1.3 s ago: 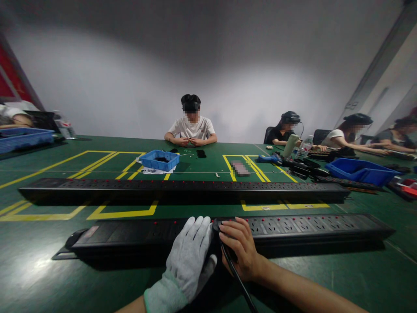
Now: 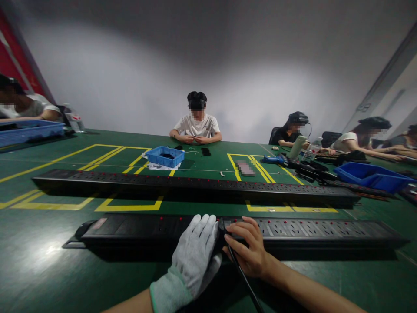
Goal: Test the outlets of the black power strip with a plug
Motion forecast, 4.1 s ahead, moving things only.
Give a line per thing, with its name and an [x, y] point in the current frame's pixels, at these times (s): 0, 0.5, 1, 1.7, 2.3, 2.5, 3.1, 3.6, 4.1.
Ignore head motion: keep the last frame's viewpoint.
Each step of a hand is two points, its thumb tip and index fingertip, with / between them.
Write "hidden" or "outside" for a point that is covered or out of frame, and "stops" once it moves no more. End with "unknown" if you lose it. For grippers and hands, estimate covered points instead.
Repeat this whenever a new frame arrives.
black plug with cord: [222, 226] [226, 218] [234, 213] [210, 229] [209, 254] [208, 251] [209, 251] [207, 259] [205, 260]
left hand: [215, 251]/[217, 224] [215, 250]/[219, 224] [215, 248]/[220, 223] [184, 242]/[186, 220] [184, 241]/[186, 220] [183, 240]/[188, 220] stops
right hand: [229, 243]/[225, 240] [234, 226]/[231, 223] [238, 222]/[238, 216] [208, 218]/[206, 211] [216, 240]/[206, 228] [218, 239]/[203, 228] [209, 231]/[203, 227] [214, 241]/[200, 231] [212, 240]/[199, 230]

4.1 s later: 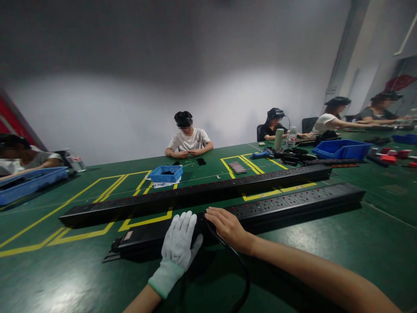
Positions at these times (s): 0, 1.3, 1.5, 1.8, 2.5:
black plug with cord: [207, 223] [239, 217] [239, 217] [239, 217] [238, 203]
long black power strip: [242, 218] [250, 216] [262, 217] [267, 212] [263, 209]
left hand: [196, 232]/[197, 215] [203, 233]/[199, 214] [224, 232]/[218, 212] [236, 223]/[230, 206] [244, 210]/[239, 195]
right hand: [215, 223]/[204, 218] [218, 229]/[220, 200] [237, 227]/[236, 201] [243, 219]/[242, 195] [242, 216]/[242, 197]

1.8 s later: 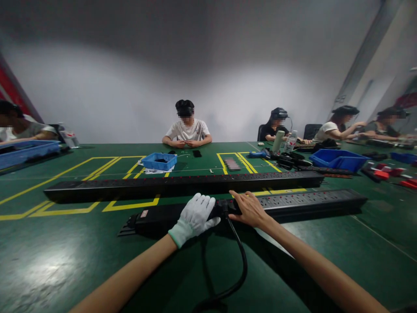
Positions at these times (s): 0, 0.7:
black plug with cord: [223, 210] [222, 198]
left hand: [219, 218]/[216, 200] [229, 206]/[228, 191]

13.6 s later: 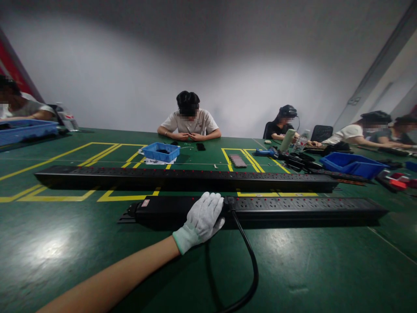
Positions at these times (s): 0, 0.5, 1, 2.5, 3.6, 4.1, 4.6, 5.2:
black plug with cord: [231, 204] [231, 204] [231, 204] [229, 203] [229, 196] [215, 196] [213, 196] [211, 198]
left hand: [222, 218]/[226, 199] [222, 218]/[225, 199] [222, 216]/[225, 199] [222, 215]/[224, 199] [207, 216]/[208, 197] [200, 215]/[203, 197] stops

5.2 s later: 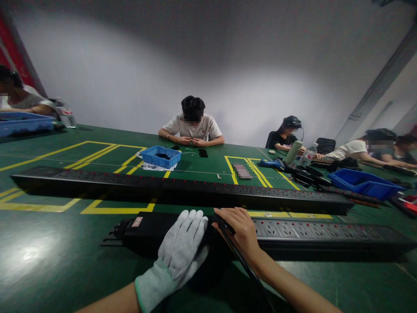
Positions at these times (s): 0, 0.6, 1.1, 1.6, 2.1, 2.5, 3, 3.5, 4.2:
black plug with cord: [216, 221] [216, 226] [217, 226] [218, 227] [219, 230] [218, 230] [219, 228] [219, 229] [222, 221]
right hand: [218, 223]/[214, 213] [219, 236]/[216, 217] [222, 240]/[217, 216] [223, 240]/[217, 216] [224, 241]/[216, 218] [224, 240]/[216, 218] [221, 239]/[215, 216] [217, 241]/[210, 216] [211, 243]/[206, 224]

